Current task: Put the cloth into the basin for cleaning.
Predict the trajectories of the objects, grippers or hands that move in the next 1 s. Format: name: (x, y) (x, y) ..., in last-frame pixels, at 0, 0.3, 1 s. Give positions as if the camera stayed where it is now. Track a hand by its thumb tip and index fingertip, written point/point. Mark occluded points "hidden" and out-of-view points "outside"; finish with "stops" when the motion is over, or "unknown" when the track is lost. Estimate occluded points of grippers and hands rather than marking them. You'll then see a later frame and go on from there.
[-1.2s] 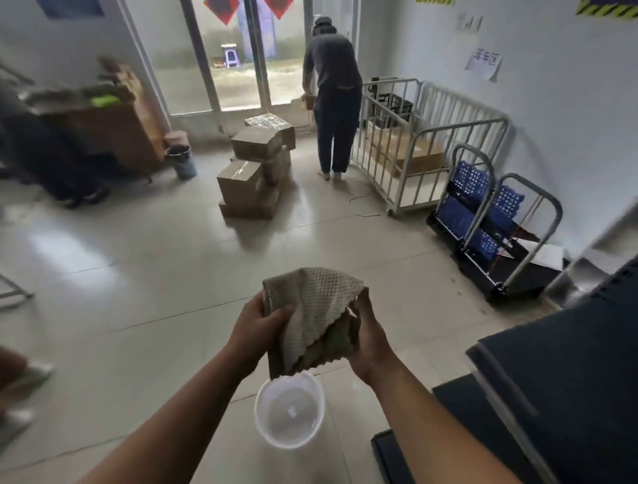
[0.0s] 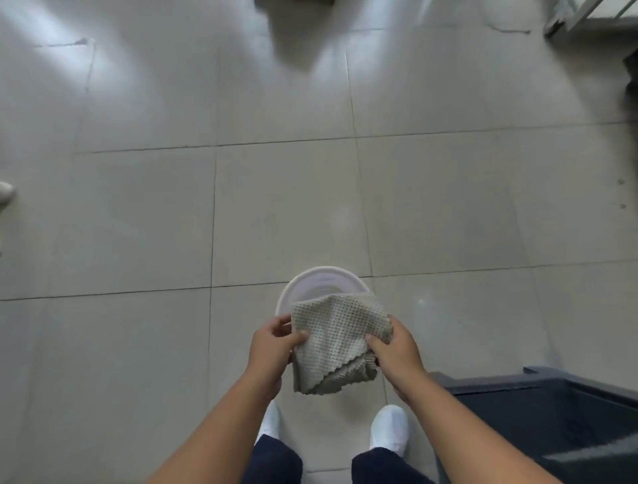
gray-beige textured cloth: (338, 341) (332, 319) (328, 317)
left hand: (305, 338)/(302, 318) (312, 316)/(309, 306) (309, 317)/(302, 307)
right hand: (368, 333)/(367, 317) (351, 316)/(351, 307) (351, 319)/(355, 310)

